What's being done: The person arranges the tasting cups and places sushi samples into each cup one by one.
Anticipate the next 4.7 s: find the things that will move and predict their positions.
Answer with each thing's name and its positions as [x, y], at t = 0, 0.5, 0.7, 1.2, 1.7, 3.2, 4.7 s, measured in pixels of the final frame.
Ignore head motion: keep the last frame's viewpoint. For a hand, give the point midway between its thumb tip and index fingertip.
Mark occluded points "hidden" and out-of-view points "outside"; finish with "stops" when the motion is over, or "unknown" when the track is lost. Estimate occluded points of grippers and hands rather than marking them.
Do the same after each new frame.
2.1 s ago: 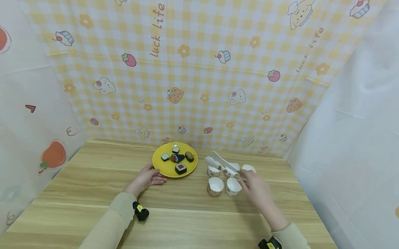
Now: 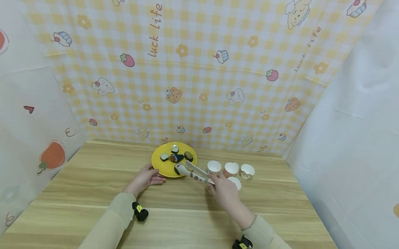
white serving tongs: [196, 174] [194, 173] [192, 173] [192, 174] [192, 174] [192, 171] [208, 169]
square sushi roll with red center: [179, 169] [179, 169] [179, 169] [179, 169] [180, 168] [178, 164] [195, 160]
right hand: [206, 181] [202, 181] [202, 181] [201, 183] [202, 188] [203, 185] [220, 184]

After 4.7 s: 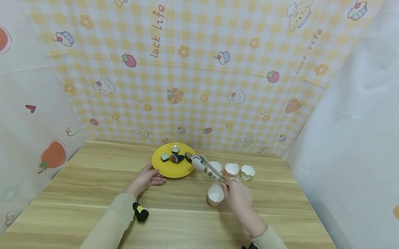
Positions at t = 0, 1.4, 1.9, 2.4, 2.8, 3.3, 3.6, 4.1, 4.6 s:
white serving tongs: [209, 169] [228, 173] [229, 174] [229, 175] [229, 175] [229, 174] [231, 173] [227, 172] [223, 172]
square sushi roll with red center: [196, 160] [214, 163] [214, 165] [215, 166] [215, 167] [214, 170] stops
right hand: [221, 184] [240, 187] [240, 188] [240, 190] [241, 191] [241, 188] [242, 186] [239, 185] [233, 184]

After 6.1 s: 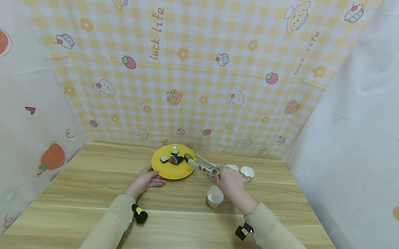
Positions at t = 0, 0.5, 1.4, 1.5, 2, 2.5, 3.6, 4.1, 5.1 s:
right hand: [217, 178] [214, 176] [209, 174] [209, 174] [208, 174] [208, 175] [209, 176] [211, 178] [216, 178]

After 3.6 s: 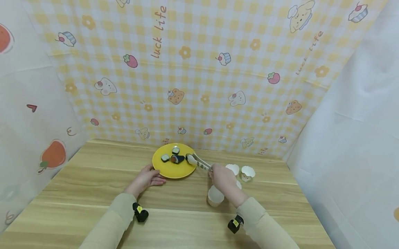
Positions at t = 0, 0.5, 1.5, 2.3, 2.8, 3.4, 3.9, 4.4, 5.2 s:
white serving tongs: [201, 163] [203, 164] [207, 165] [218, 165] [226, 166] [236, 170] [242, 174] [245, 177] [246, 180]
oval sushi with yellow-brown topping: [190, 158] [190, 158] [192, 156] [202, 156] [210, 156] [219, 158] [226, 162] [229, 165] [230, 168]
right hand: [210, 175] [212, 177] [217, 178] [229, 180] [236, 181] [246, 184] [252, 190] [256, 192] [257, 196]

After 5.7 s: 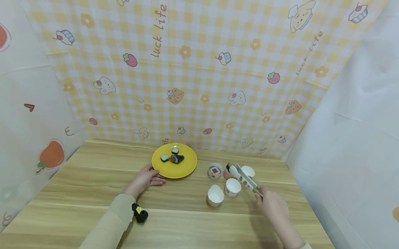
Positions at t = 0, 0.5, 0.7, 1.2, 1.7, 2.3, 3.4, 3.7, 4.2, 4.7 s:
white serving tongs: [246, 179] [246, 178] [246, 178] [242, 176] [235, 175] [227, 172] [215, 162] [210, 160] [206, 161] [201, 160]
right hand: [257, 196] [257, 194] [256, 194] [252, 191] [246, 188] [239, 183] [227, 167] [223, 163] [216, 163] [212, 161]

